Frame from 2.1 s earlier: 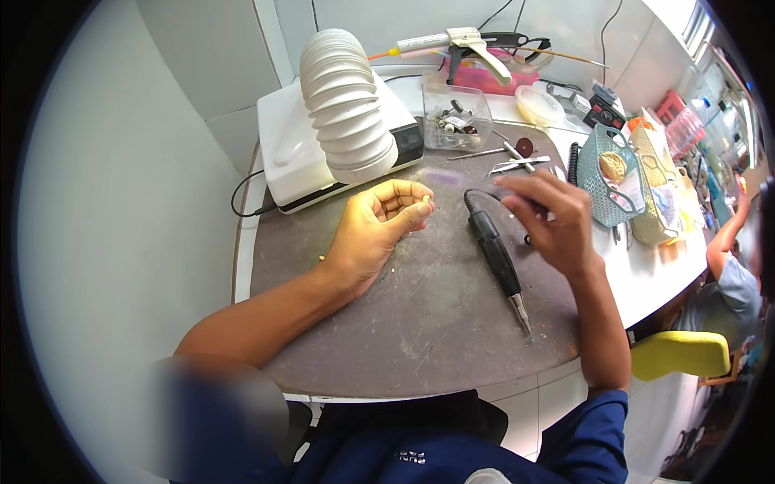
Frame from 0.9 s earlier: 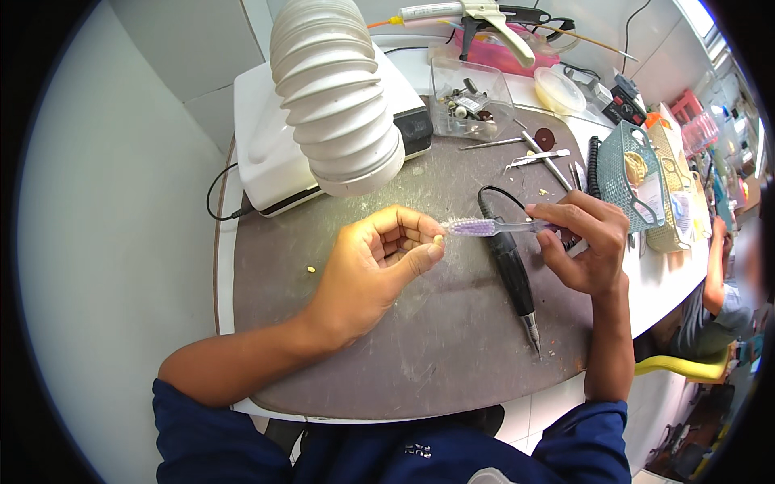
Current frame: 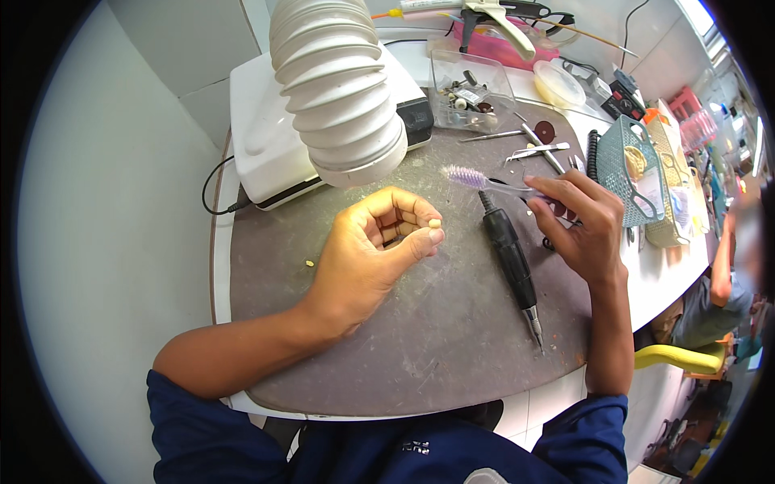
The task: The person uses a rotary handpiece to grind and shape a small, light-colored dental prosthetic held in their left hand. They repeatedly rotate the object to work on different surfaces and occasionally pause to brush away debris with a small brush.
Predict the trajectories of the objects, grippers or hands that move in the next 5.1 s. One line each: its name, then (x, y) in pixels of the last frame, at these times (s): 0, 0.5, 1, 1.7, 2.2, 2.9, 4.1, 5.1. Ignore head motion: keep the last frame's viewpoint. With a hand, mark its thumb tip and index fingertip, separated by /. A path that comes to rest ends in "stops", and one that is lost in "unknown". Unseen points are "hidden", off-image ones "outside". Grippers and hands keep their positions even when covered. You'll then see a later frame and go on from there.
small ivory dental prosthetic: (435, 224) (439, 220) hidden hidden (433, 196) hidden (399, 246) (399, 246)
purple toothbrush: (511, 190) (547, 155) stops
black rotary handpiece: (512, 264) (512, 264) (513, 263) (563, 198) (523, 231) (563, 203) (504, 273) (504, 273)
left hand: (441, 237)/(434, 222) (440, 230)/(436, 223) (417, 182)/(428, 208) (431, 182)/(435, 174) (431, 198)/(425, 186) (436, 189)/(429, 183) (311, 420)/(317, 407) (324, 444)/(322, 436)
right hand: (535, 207)/(534, 183) (562, 171)/(561, 148) (490, 298)/(553, 288) (500, 165)/(475, 154) (450, 202)/(449, 182) (488, 182)/(487, 163) (504, 480)/(533, 462) (551, 417)/(569, 393)

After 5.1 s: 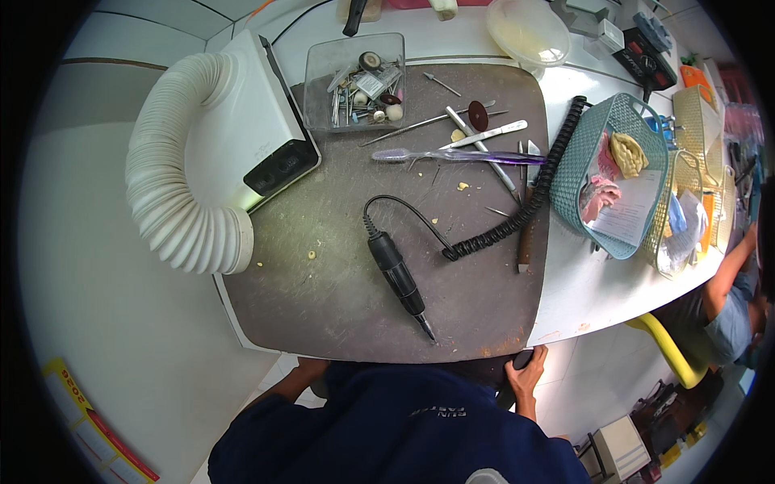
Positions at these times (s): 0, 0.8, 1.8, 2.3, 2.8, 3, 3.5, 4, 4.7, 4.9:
small ivory dental prosthetic: (311, 255) (311, 255) (311, 255) (311, 255) (311, 255) (311, 255) hidden hidden hidden (405, 201)
black rotary handpiece: (398, 276) (398, 276) (398, 276) (398, 276) (384, 258) (412, 249) (463, 225) (456, 206) (490, 233) (505, 243)
left hand: (327, 353)/(327, 346) (328, 337)/(326, 324) (371, 338)/(372, 325) (403, 371)/(410, 347) (390, 378)/(399, 346) (380, 389)/(387, 359) (304, 246)/(307, 231) (294, 241)/(296, 229) (388, 186)/(388, 173) (398, 194)/(399, 179)
right hand: (512, 361)/(535, 343) (526, 345)/(547, 327) (559, 324)/(575, 313) (454, 345)/(477, 324) (379, 277)/(408, 265) (378, 311)/(391, 280) (390, 273)/(377, 255) (390, 261)/(378, 241) (425, 236)/(419, 212) (437, 233)/(434, 214)

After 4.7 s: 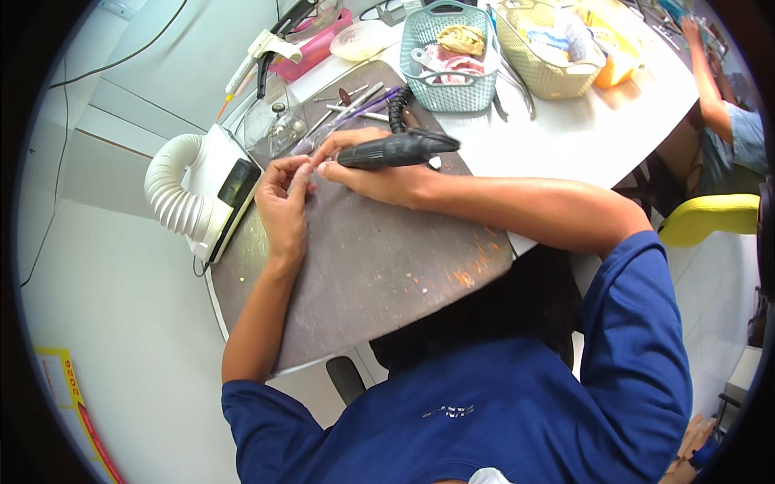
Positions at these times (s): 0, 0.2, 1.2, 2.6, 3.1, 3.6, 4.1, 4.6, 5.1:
small ivory dental prosthetic: hidden (312, 164) (306, 166) (296, 163) (305, 166) stops
black rotary handpiece: (381, 152) (394, 150) (370, 167) (368, 164) (354, 171) stops
right hand: (323, 170)/(320, 163) (331, 165)/(332, 160) (331, 171)/(326, 153) (324, 162)/(322, 144) (328, 173)/(324, 153) (328, 176)/(320, 157) stops

